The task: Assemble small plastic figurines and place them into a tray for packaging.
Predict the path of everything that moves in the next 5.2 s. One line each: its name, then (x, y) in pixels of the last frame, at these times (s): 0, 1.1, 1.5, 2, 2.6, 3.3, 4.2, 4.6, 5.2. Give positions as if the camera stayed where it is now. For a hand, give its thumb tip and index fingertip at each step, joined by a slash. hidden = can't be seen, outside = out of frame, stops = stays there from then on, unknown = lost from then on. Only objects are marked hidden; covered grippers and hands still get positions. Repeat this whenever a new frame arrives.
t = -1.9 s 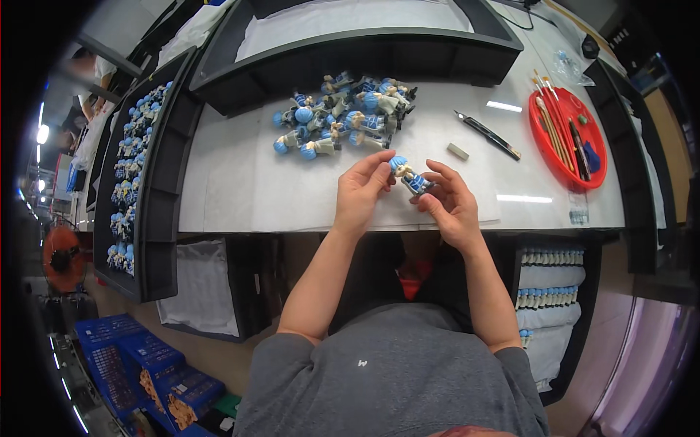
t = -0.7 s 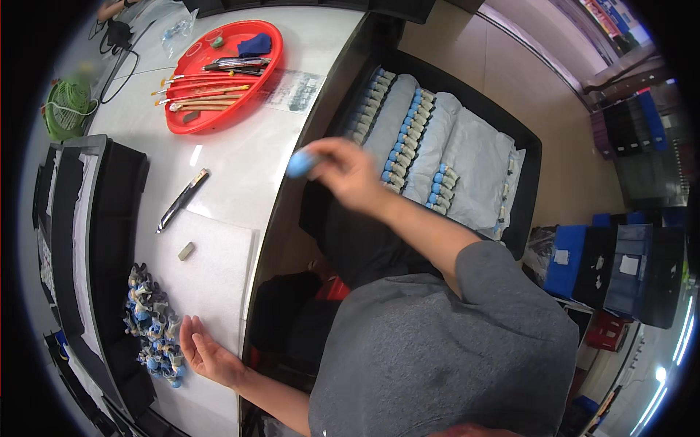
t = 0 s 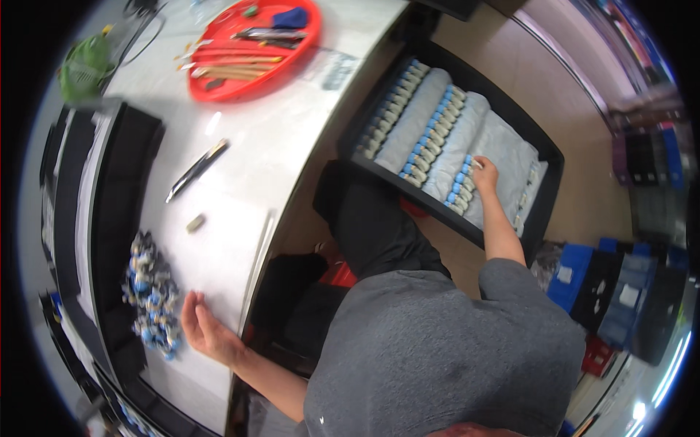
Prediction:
blue-haired figurine: hidden (161, 292) (213, 279) (219, 274) (216, 279) (244, 216) (482, 159) (483, 158) hidden
left hand: (198, 306)/(188, 295) (172, 299)/(151, 290) (198, 292)/(193, 274) (205, 286)/(199, 272) (212, 292)/(187, 279) (213, 299)/(191, 283) (211, 297)/(196, 284) (215, 294)/(201, 280) (230, 279)/(221, 271)
right hand: (478, 167)/(478, 159) (223, 271)/(201, 253) (234, 284)/(210, 263) (240, 280)/(206, 258) (238, 266)/(201, 254) (263, 211)/(248, 193) (484, 161)/(483, 153) (482, 152)/(481, 143) (221, 257)/(207, 252)

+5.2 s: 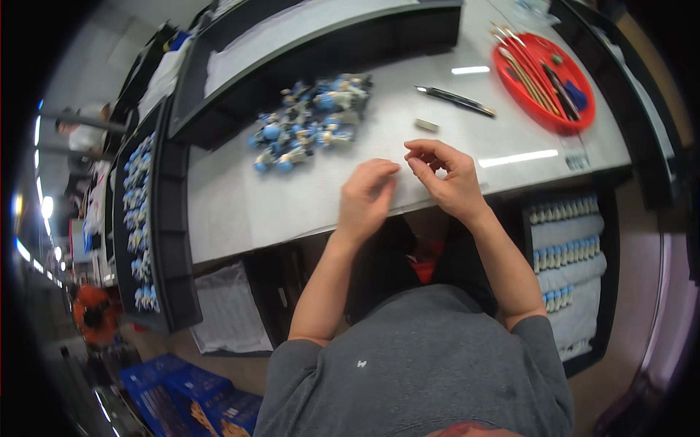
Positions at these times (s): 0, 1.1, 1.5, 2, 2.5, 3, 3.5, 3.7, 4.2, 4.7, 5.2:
blue-haired figurine: (334, 137) (384, 161) (387, 161) (385, 161) (384, 162) (386, 164) (587, 239) (581, 289) (570, 291) hidden hidden
left hand: (390, 182)/(393, 169) (363, 158)/(366, 141) (365, 159)/(369, 143) (370, 166)/(362, 142) (374, 169)/(366, 143) (375, 179)/(370, 150) (353, 168)/(353, 149) (352, 166)/(352, 149) (349, 168)/(350, 152) (340, 177)/(343, 163) (290, 175)/(282, 166)
right hand: (417, 163)/(412, 148) (400, 179)/(395, 155) (396, 185)/(394, 154) (416, 164)/(402, 136) (402, 166)/(399, 142) (403, 174)/(400, 150) (583, 245)/(590, 240) (578, 292)/(585, 290) (570, 292)/(572, 291) (571, 215)/(579, 206) (400, 169)/(392, 155)

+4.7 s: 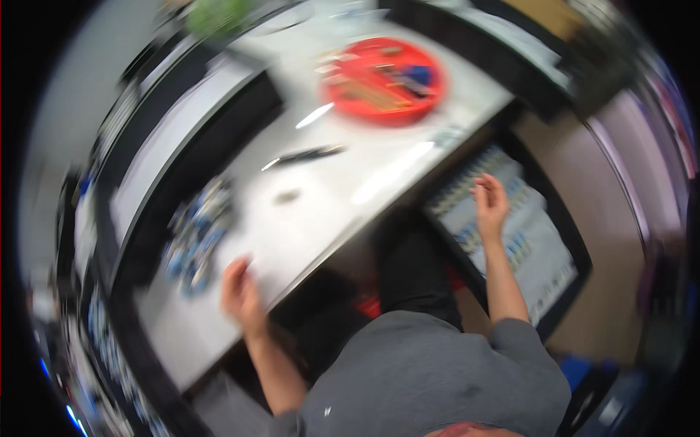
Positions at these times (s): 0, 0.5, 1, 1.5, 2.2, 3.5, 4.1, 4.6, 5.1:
blue-haired figurine: hidden (208, 275) (247, 257) (273, 240) (274, 238) (272, 240) (277, 245) (467, 186) (478, 197)
left hand: (248, 273)/(243, 261) (212, 287)/(202, 282) (241, 272)/(224, 263) (253, 249)/(251, 231) (257, 250)/(251, 234) (263, 254)/(246, 237) (266, 262)/(249, 241) (259, 255)/(250, 239) (260, 259)/(252, 246)
right hand: (478, 188)/(482, 176) (286, 246)/(273, 239) (283, 247)/(274, 231) (288, 258)/(271, 233) (296, 245)/(274, 219) (287, 250)/(273, 222) (288, 241)/(281, 229) (476, 196)/(480, 185) (485, 203)/(491, 195)

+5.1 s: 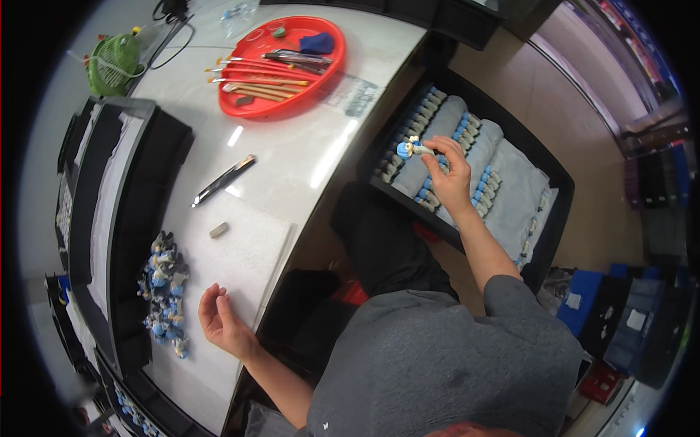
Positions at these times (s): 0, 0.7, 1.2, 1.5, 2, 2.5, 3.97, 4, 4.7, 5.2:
blue-haired figurine: (416, 150) (498, 169) hidden hidden hidden hidden hidden hidden (492, 177) hidden
blue-haired figurine: (180, 346) (180, 346) (180, 346) (182, 353) (224, 290) (226, 266) (231, 267) (228, 266) (505, 161) hidden
left hand: (219, 300)/(208, 291) (218, 299)/(211, 290) (234, 297)/(230, 291) (185, 354)/(173, 354) (226, 301)/(204, 291) (215, 282)/(210, 266) (228, 288)/(207, 275) (224, 293)/(205, 281) (217, 294)/(206, 282) (229, 280)/(218, 270)
right hand: (425, 154)/(429, 143) (499, 169)/(503, 167) (504, 156)/(516, 153) (472, 113)/(476, 102) (254, 263)/(230, 243) (241, 274)/(220, 253) (239, 263)/(227, 254) (239, 261)/(227, 251) (507, 163)/(510, 158) (508, 160)/(510, 156)

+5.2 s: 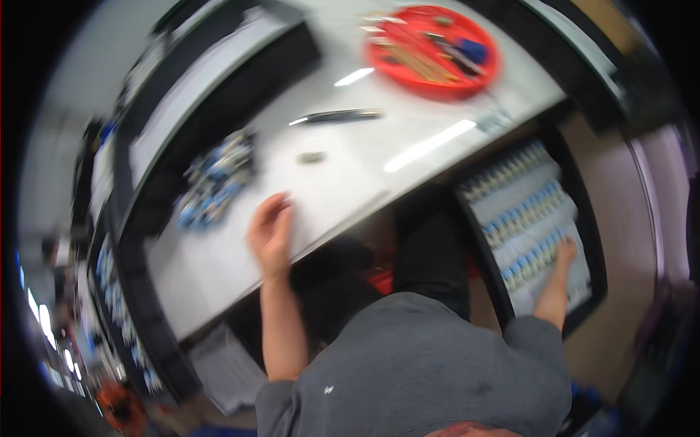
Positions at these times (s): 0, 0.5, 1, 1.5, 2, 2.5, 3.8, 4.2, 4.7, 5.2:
blue-haired figurine: hidden (211, 182) (248, 213) (270, 212) (268, 220) (274, 220) (566, 204) (553, 224) hidden hidden
blue-haired figurine: hidden hidden hidden (231, 172) (231, 172) (231, 172) (231, 172) (231, 172) (231, 172) (243, 160)
left hand: (287, 211)/(282, 195) (221, 189)/(215, 170) (263, 206)/(249, 189) (272, 206)/(272, 190) (272, 209)/(270, 194) (278, 209)/(274, 193) (276, 215)/(271, 199) (263, 225)/(256, 210) (259, 201)/(259, 186) (232, 176)/(233, 154)
right hand: (562, 240)/(566, 238) (551, 173)/(557, 163) (368, 195)/(361, 175) (299, 222)/(288, 181) (299, 234)/(285, 188) (311, 219)/(291, 185) (566, 209)/(572, 203) (554, 227)/(557, 222) (571, 202)/(579, 200) (466, 168)/(461, 154)

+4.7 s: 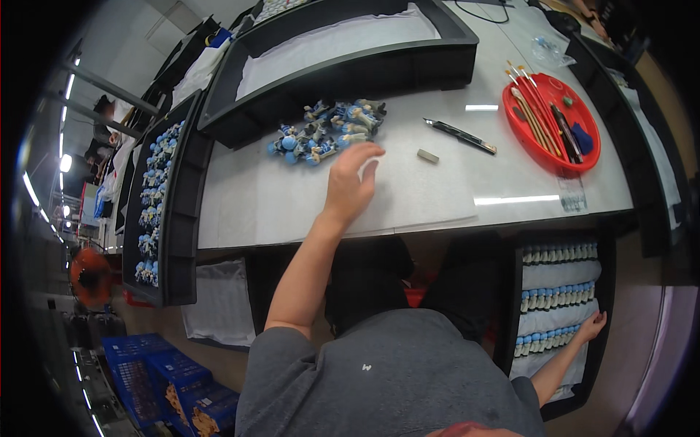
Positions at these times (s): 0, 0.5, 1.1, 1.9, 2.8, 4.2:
blue-haired figurine: (355, 129) (373, 126) (392, 180) (386, 185) (593, 259) (587, 328)
left hand: (372, 165)/(381, 153) (357, 132)/(370, 115) (374, 176)/(382, 164) (375, 185)/(371, 163) (367, 185)/(369, 169) (369, 182)/(371, 170)
right hand: (598, 311)/(605, 312) (542, 230)/(544, 218) (396, 203)/(400, 171) (415, 190)/(410, 163) (584, 268)/(592, 264) (526, 348)/(527, 340)

